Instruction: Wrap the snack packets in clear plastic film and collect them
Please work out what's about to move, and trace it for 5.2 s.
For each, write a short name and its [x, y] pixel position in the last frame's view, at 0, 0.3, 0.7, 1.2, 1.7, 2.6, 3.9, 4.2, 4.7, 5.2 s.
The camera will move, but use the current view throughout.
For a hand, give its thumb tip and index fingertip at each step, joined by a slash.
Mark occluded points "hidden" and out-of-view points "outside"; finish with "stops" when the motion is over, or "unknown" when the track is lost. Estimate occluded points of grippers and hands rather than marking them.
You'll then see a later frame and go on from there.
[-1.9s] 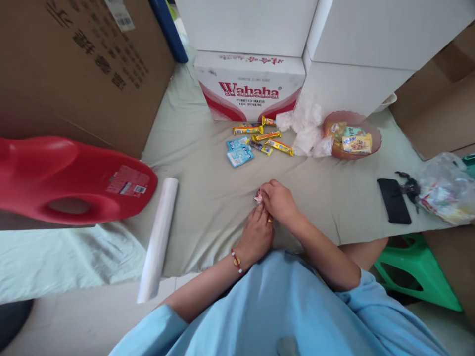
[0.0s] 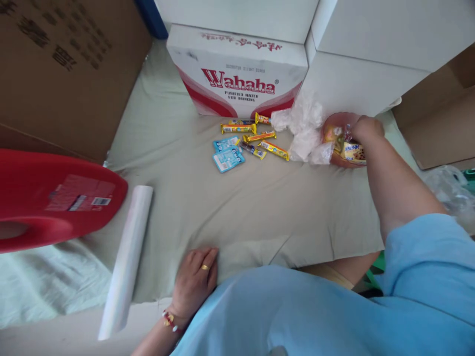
red snack packet wrapped in film: [350, 133] [357, 130] [357, 130] [398, 137] [406, 116] stops
orange plastic bowl of snacks: [344, 141] [344, 141] [352, 138] [387, 145] [394, 126] stops
clear plastic film sheet: [321, 154] [321, 154] [321, 160] [366, 167] [376, 143] [273, 206] [264, 207] [269, 210] [263, 202] [286, 202]
left hand: [212, 259]/[221, 251] [212, 259]/[222, 252] [213, 258]/[221, 252] [214, 256]/[221, 252] [214, 255]/[220, 251] [253, 207]/[258, 199] [246, 193]/[244, 192] [256, 204]/[258, 192] [257, 205]/[257, 205] [243, 189]/[247, 199]

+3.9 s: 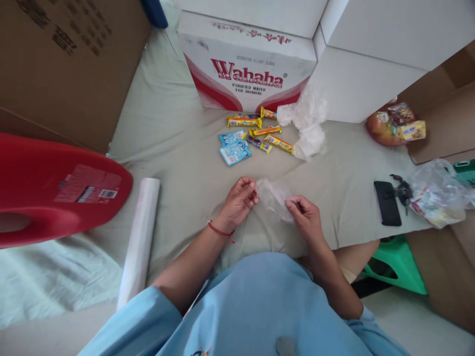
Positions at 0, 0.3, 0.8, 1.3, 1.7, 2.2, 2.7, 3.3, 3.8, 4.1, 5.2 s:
clear plastic film sheet: [274, 199] [279, 201] [272, 193] [294, 194] [288, 193] [282, 199] [283, 199] [283, 206] [280, 212] [296, 216] [281, 211]
left hand: [257, 185]/[253, 185] [267, 195]/[266, 185] [268, 196]/[266, 197] [254, 181]/[256, 191] [263, 198]/[263, 196] [255, 183]/[256, 199] [260, 189]/[259, 195] [251, 181]/[247, 184] [221, 196]/[219, 181] [279, 196]/[286, 192] [267, 178]/[263, 177]
right hand: [285, 202]/[284, 207] [293, 197]/[291, 206] [279, 198]/[283, 189] [330, 191]/[330, 190] [292, 188]/[287, 184] [265, 196]/[262, 199] [277, 205]/[274, 200] [304, 229]/[299, 226] [331, 219]/[327, 220] [336, 191]/[333, 190] [287, 236]/[278, 233]

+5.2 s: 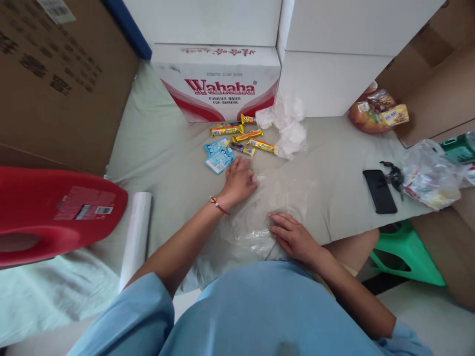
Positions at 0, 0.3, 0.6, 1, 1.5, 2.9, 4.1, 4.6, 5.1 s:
clear plastic film sheet: [269, 210] [260, 205] [262, 209] [269, 210] [264, 220] [264, 220] [264, 220] [264, 220] [266, 212]
blue snack packets: [218, 155] [218, 155] [218, 155] [218, 155] [216, 158] [265, 208] [260, 208] [262, 200] [267, 199]
left hand: [253, 180]/[250, 179] [231, 172]/[219, 165] [243, 195]/[244, 188] [245, 193]/[244, 179] [243, 193]/[244, 180] [243, 193]/[244, 179] [243, 193]/[243, 179] [243, 193]/[243, 179] [235, 207]/[242, 197]
right hand: [277, 234]/[268, 232] [293, 224]/[285, 218] [287, 220]/[278, 210] [301, 197]/[298, 191] [224, 167]/[213, 155] [260, 211]/[267, 208] [266, 216]/[251, 202] [266, 211]/[256, 195] [298, 241]/[294, 231]

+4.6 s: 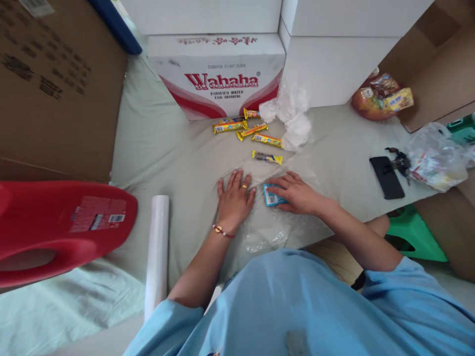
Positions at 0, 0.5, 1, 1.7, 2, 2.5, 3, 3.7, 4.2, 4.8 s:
clear plastic film sheet: [278, 213] [278, 207] [280, 192] [275, 185] [272, 185] [266, 183] [265, 192] [273, 193] [287, 188] [294, 193]
blue snack packets: [273, 195] [278, 193] [278, 193] [278, 193] [281, 193] [283, 195] [276, 191] [277, 192] [287, 189] [285, 188]
left hand: [253, 189]/[251, 176] [250, 204]/[256, 193] [249, 211]/[250, 212] [262, 204]/[267, 197] [272, 196]/[277, 190] [272, 196]/[276, 191] [227, 170]/[234, 171] [256, 196]/[258, 194] [287, 206]/[294, 189] [290, 205]/[294, 192]
right hand: [278, 206]/[267, 191] [313, 232]/[308, 223] [315, 201]/[311, 205] [276, 165]/[273, 156] [275, 167]/[280, 149] [281, 184]/[272, 185] [288, 204]/[272, 205] [290, 205]/[272, 207] [305, 197]/[296, 197] [309, 193]/[311, 194]

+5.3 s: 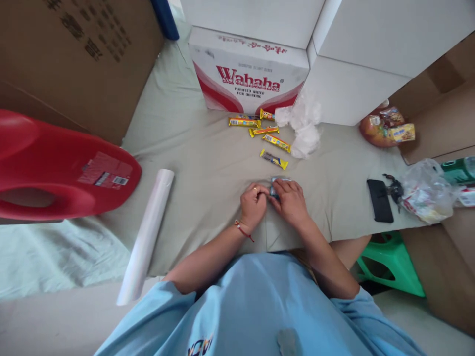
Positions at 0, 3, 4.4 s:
clear plastic film sheet: [278, 184] [380, 126] [380, 126]
blue snack packets: [278, 184] [380, 126] [380, 126]
clear plastic film sheet: [306, 141] [306, 142] [290, 179]
left hand: [262, 194]/[271, 197] [272, 191]/[274, 190] [271, 186]/[266, 185]
right hand: [272, 195]/[270, 185] [328, 140]/[325, 140] [303, 189]/[307, 190]

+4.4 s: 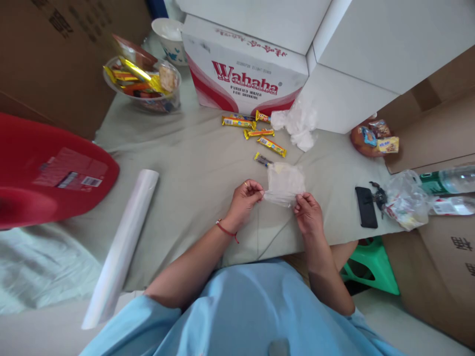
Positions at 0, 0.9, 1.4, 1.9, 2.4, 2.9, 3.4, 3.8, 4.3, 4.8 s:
clear plastic film sheet: [284, 184] [274, 187] [265, 195] [273, 198] [271, 197] [281, 199] [282, 199] [296, 202] [290, 196] [271, 197]
left hand: [265, 192]/[259, 191] [263, 186]/[262, 188] [269, 190]/[258, 192] [257, 177]/[250, 189] [253, 171]/[251, 185] [248, 170]/[248, 180] [239, 191]/[235, 182] [268, 196]/[269, 195] [265, 177]/[267, 174] [250, 205]/[254, 190]
right hand: [297, 195]/[301, 196] [298, 194]/[302, 185] [280, 194]/[281, 181] [301, 187]/[303, 193] [295, 203]/[294, 190] [306, 187]/[307, 192] [320, 187]/[327, 185] [290, 230]/[288, 224] [255, 234]/[250, 230] [291, 201]/[293, 187]

